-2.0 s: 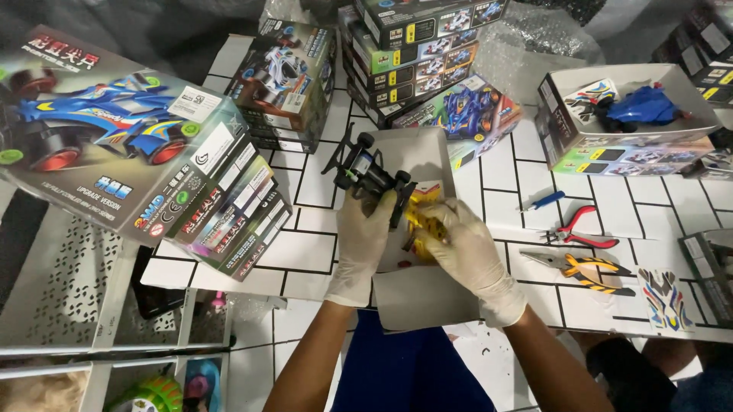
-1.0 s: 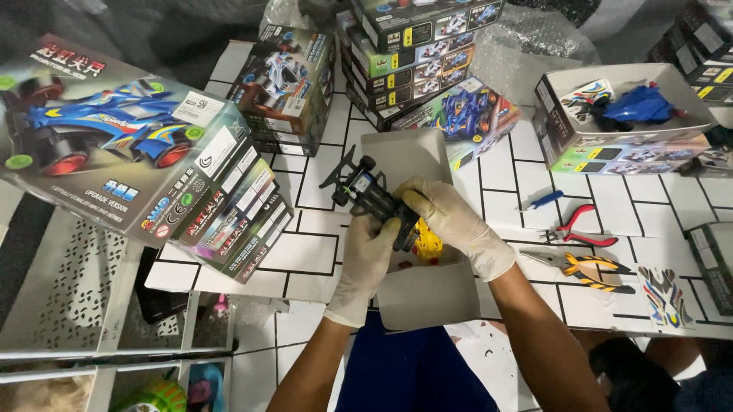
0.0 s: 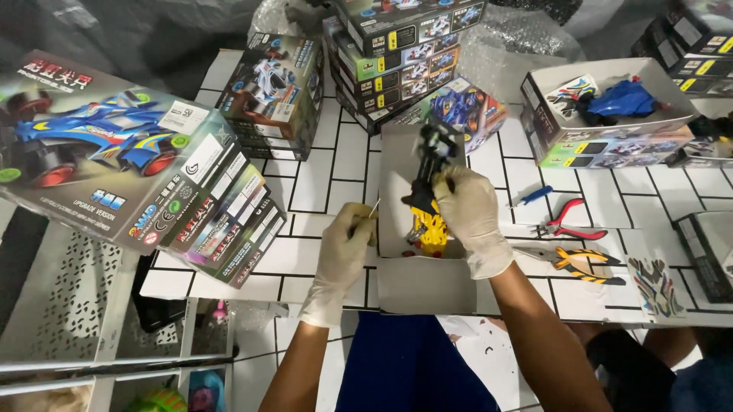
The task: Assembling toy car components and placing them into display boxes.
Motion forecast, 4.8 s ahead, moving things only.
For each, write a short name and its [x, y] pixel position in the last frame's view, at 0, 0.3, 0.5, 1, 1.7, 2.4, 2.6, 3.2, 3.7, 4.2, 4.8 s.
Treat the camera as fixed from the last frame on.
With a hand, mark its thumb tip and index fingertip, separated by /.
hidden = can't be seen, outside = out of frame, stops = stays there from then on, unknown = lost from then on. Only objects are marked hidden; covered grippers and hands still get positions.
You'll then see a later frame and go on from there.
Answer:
black toy car chassis: [431, 164] [403, 182] [404, 188] stops
metal axle with black wheel: [364, 220] [380, 231] [377, 229] [400, 218] [407, 222] [410, 225] [410, 232] [420, 237] [423, 236] [422, 241] [410, 247]
small silver and blue motor: [439, 145] [403, 167] [403, 174] stops
left hand: [370, 223]/[379, 218] [379, 234]/[384, 226] [384, 235]/[383, 217] [416, 222]/[407, 208] [422, 219]/[419, 214] [422, 220]/[419, 218] [421, 227]/[419, 226] [433, 231]/[431, 233] [428, 247]/[433, 230] [438, 246]/[430, 221] [400, 262]/[391, 268]
right hand: [438, 179]/[438, 189] [421, 203]/[426, 197] [441, 201]/[431, 195] [415, 225]/[411, 206] [425, 224]/[430, 214] [432, 222]/[436, 217] [431, 227]/[434, 223] [442, 232]/[445, 232] [467, 237]/[455, 236] [443, 241]/[437, 234] [459, 230]/[454, 233]

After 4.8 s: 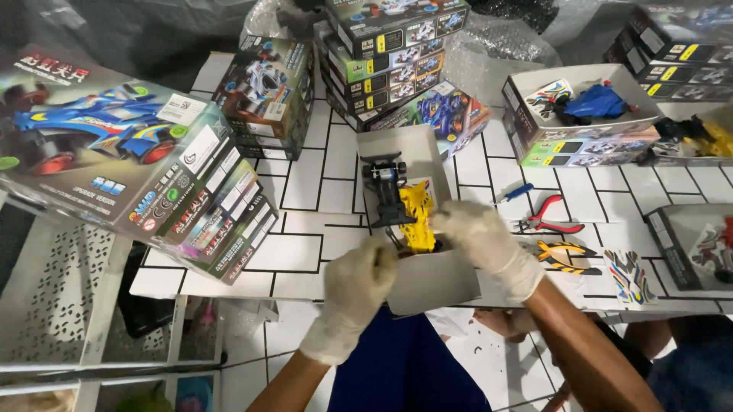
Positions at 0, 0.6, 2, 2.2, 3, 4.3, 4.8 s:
black toy car chassis: [387, 189] [387, 189] [387, 189] [387, 189] [387, 189] [398, 185] [404, 188]
small silver and blue motor: [386, 173] [386, 173] [386, 173] [386, 173] [386, 173] [401, 168] [411, 170]
left hand: [390, 256]/[382, 262] [399, 250]/[389, 234] [419, 246]/[412, 241] [421, 246]/[412, 240] [404, 235]/[405, 223] [402, 223]/[389, 218] [396, 225]/[383, 208]
right hand: [446, 227]/[441, 230] [425, 208]/[428, 198] [429, 239]/[430, 240] [430, 241]/[432, 239] [459, 230]/[447, 226] [396, 234]/[403, 205] [403, 232]/[407, 206]

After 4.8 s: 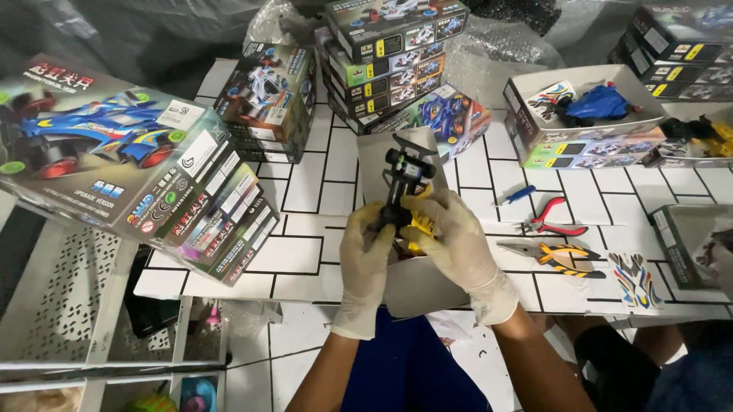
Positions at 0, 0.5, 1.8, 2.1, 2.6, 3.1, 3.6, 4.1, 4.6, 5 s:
black toy car chassis: [401, 187] [404, 180] [397, 178] [390, 181] [399, 177] [387, 177] [382, 180] [373, 166] [386, 156] [382, 155]
small silver and blue motor: [410, 169] [420, 169] [410, 167] [401, 168] [410, 167] [398, 164] [386, 161] [377, 146] [389, 136] [388, 139]
left hand: [395, 225]/[383, 207] [388, 221]/[381, 205] [380, 217]/[376, 201] [373, 215]/[368, 199] [380, 216]/[376, 199] [372, 213]/[368, 198] [371, 209]/[363, 196] [371, 196]/[355, 171] [385, 183]/[374, 161] [380, 190]/[369, 168]
right hand: [402, 231]/[406, 205] [397, 220]/[398, 210] [397, 216]/[408, 204] [386, 223]/[400, 219] [392, 223]/[400, 196] [383, 202]/[394, 203] [395, 201]/[396, 192] [412, 199]/[416, 190] [405, 173]/[393, 165] [393, 177]/[392, 173]

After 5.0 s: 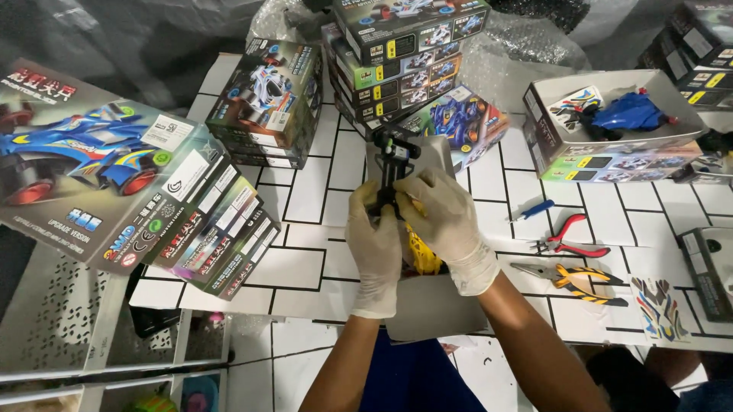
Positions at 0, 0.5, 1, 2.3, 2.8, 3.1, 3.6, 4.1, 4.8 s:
black toy car chassis: [391, 169] [391, 173] [397, 172] [400, 152] [405, 160] [394, 159] [391, 164] [385, 171] [387, 175]
small silver and blue motor: [397, 151] [395, 151] [402, 155] hidden [407, 151] [407, 157] [414, 163] [414, 168] [394, 184]
left hand: [387, 206]/[376, 183] [389, 209]/[372, 180] [391, 209]/[384, 179] [410, 173]/[396, 126] [406, 178]/[398, 135] [398, 170]/[381, 132] [404, 174]/[373, 129] [390, 171]/[346, 137] [399, 188]/[387, 178]
right hand: [401, 192]/[400, 188] [416, 197]/[410, 188] [442, 192]/[438, 194] [407, 150]/[410, 125] [422, 155]/[410, 142] [422, 149]/[409, 142] [416, 140]/[423, 148] [411, 151]/[422, 166] [406, 170]/[403, 185]

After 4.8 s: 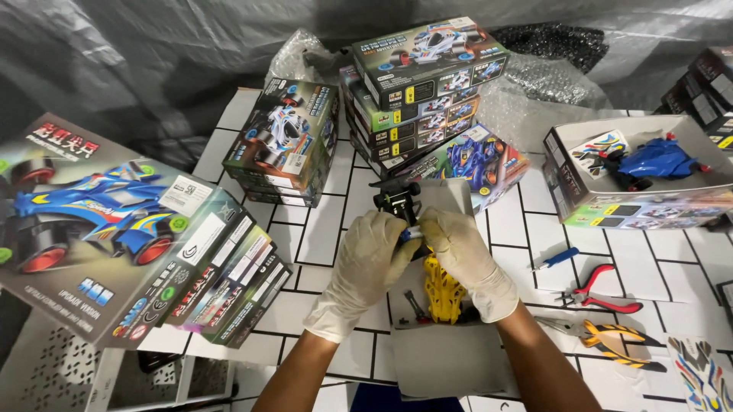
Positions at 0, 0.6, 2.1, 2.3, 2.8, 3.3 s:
small silver and blue motor: [411, 233] hidden [429, 377] hidden hidden hidden
left hand: [417, 238]/[403, 228] [436, 332]/[417, 328] [444, 389]/[416, 368] [366, 329]/[388, 320] [419, 309]/[413, 298] [402, 266]/[394, 255]
right hand: [423, 220]/[420, 233] [442, 308]/[444, 323] [421, 395]/[453, 381] [519, 341]/[512, 345] [467, 272]/[471, 267] [411, 232]/[420, 221]

